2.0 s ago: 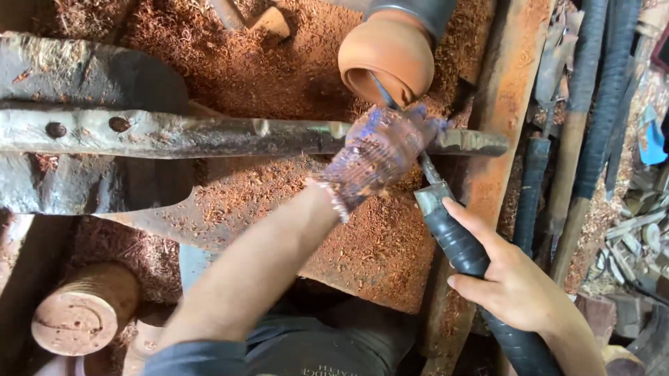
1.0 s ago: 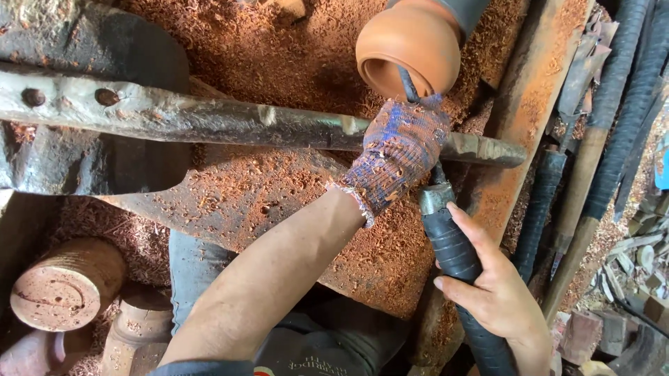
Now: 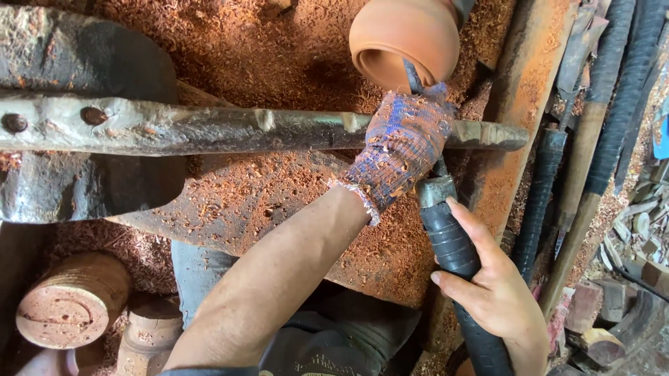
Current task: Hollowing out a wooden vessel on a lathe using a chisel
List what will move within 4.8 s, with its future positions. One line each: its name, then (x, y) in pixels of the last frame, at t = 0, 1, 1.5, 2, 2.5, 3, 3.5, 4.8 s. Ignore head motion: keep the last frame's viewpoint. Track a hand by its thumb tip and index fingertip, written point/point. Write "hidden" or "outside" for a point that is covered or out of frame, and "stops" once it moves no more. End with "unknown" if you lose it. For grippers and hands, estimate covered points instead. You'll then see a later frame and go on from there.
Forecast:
left hand: (424, 117)/(429, 114) (423, 124)/(434, 130) (420, 123)/(431, 130) (420, 125)/(429, 131) (421, 126)/(431, 135) (422, 121)/(433, 133) (420, 125)/(432, 136) (420, 123)/(429, 132)
right hand: (433, 276)/(448, 204) (449, 273)/(454, 204) (444, 275)/(454, 204) (436, 276)/(449, 206) (427, 277)/(444, 205) (430, 276)/(445, 207) (438, 274)/(448, 207) (428, 276)/(444, 207)

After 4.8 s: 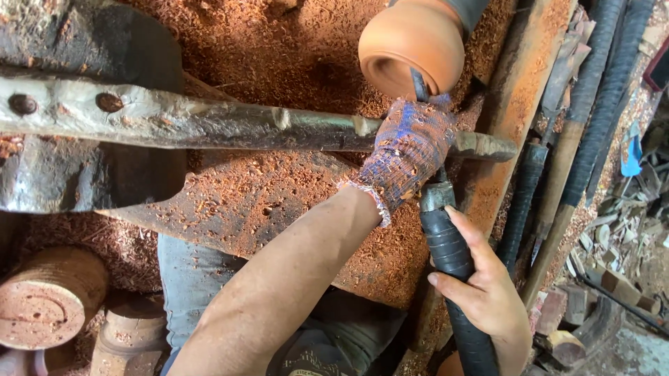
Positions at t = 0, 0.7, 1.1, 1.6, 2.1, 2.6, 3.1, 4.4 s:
chisel with black taped handle: (444, 236) (440, 236) (444, 234) (449, 233) (451, 233) (444, 234) (441, 234) (457, 231)
left hand: (426, 132)/(433, 141) (414, 105)/(415, 115) (434, 135)/(437, 145) (430, 137)/(438, 148) (428, 135)/(438, 146) (430, 138)/(440, 151) (427, 133)/(437, 146) (431, 137)/(439, 148)
right hand: (430, 279)/(447, 213) (427, 279)/(445, 215) (431, 278)/(448, 215) (440, 278)/(452, 214) (443, 278)/(454, 214) (432, 278)/(449, 215) (425, 280)/(445, 212) (451, 277)/(457, 213)

